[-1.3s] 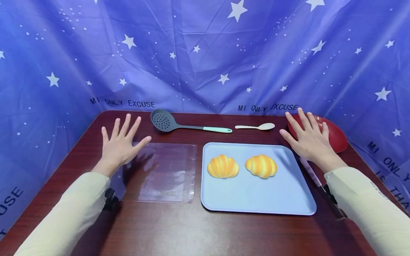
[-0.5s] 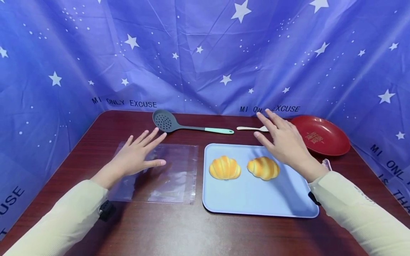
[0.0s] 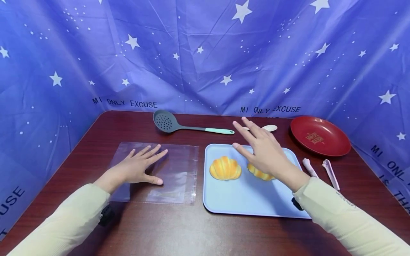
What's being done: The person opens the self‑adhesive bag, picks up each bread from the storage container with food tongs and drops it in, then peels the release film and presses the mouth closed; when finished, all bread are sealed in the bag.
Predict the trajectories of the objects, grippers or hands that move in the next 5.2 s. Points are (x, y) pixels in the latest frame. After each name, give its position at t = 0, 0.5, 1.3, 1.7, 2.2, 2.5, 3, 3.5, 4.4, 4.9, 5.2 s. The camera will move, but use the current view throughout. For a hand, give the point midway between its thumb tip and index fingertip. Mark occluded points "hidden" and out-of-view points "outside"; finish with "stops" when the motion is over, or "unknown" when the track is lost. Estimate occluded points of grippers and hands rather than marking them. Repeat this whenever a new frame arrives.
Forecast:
clear plastic bag: (156, 173) (156, 173) (156, 173) (156, 173) (156, 173) (156, 173) (156, 173) (156, 173) (152, 168) (152, 168) (153, 165)
right hand: (237, 134) (218, 144) (192, 157) (187, 161) (189, 167) stops

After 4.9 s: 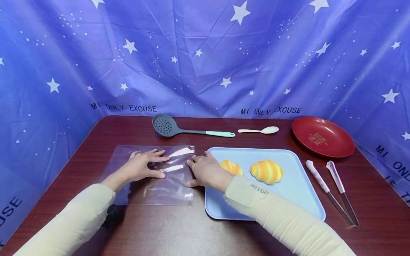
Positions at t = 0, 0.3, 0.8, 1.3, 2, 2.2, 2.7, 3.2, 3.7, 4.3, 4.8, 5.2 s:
clear plastic bag: (151, 174) (152, 171) (151, 169) (151, 167) (146, 161) (145, 160) (143, 158) (146, 164) (147, 167) (149, 166) (152, 166) (153, 166)
left hand: (170, 168) (170, 167) (166, 167) (168, 162) (160, 149) (160, 148) (162, 147) (161, 154) stops
right hand: (190, 174) (190, 174) (190, 174) (190, 174) (190, 174) (190, 174) (191, 174) (190, 174) (190, 174) (193, 171) (205, 166) (233, 161)

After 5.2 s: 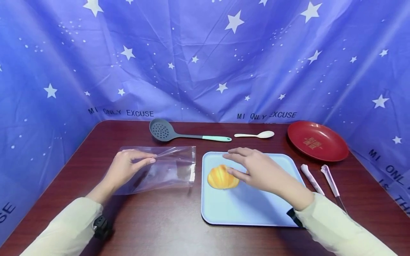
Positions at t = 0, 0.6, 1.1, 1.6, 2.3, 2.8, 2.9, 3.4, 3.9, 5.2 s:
pink-tipped food tongs: (327, 190) (327, 190) (327, 190) (327, 190) (341, 198) (342, 198) (342, 196) (346, 186) (349, 180) (313, 166)
right hand: (229, 164) (289, 164) (323, 170) (336, 178) (331, 190) (331, 190) (331, 189) (334, 179) (328, 174) (295, 170)

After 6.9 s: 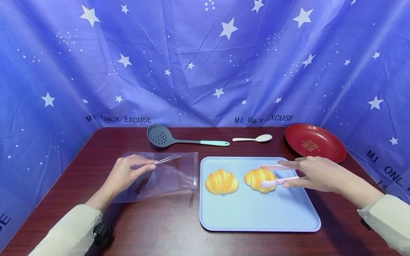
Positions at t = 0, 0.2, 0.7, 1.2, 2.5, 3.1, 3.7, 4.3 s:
pink-tipped food tongs: (291, 174) (292, 174) (290, 173) (290, 174) (291, 172) (273, 160) (235, 159) (206, 160)
striped yellow croissant: (261, 180) (261, 180) (261, 180) (261, 179) (261, 177) (239, 163) (205, 164) (181, 168)
right hand: (285, 176) (288, 177) (285, 178) (284, 177) (291, 175) (270, 162) (234, 159) (206, 162)

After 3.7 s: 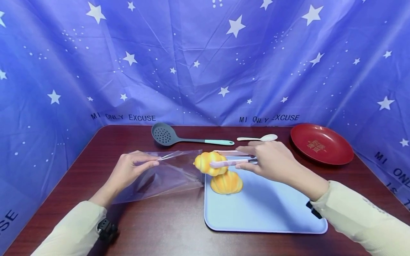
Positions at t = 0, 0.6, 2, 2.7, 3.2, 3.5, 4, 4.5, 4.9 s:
pink-tipped food tongs: (241, 159) (212, 159) (174, 169) (174, 168) (170, 169) (170, 170) (194, 164) (219, 161) (246, 164)
striped yellow croissant: (211, 164) (186, 167) (148, 183) (151, 180) (147, 183) (147, 186) stops
right hand: (240, 159) (211, 162) (172, 171) (172, 170) (169, 172) (169, 171) (191, 166) (218, 163) (245, 166)

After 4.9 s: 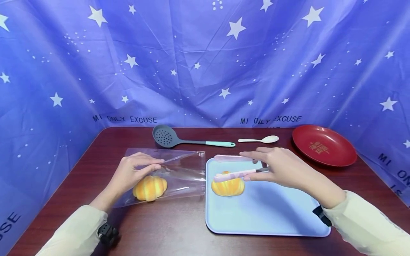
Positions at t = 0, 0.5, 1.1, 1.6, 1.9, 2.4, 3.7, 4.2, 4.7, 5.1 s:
pink-tipped food tongs: (247, 166) (264, 176) (262, 181) (259, 181) (259, 181) (248, 169) (204, 165) (200, 170) (194, 170) (190, 167)
striped yellow croissant: (228, 185) (228, 185) (228, 185) (228, 185) (228, 185) (215, 170) (171, 166) (168, 169) (164, 168) (161, 167)
right hand: (246, 168) (261, 178) (261, 183) (256, 184) (257, 183) (246, 172) (202, 166) (199, 171) (195, 171) (195, 171)

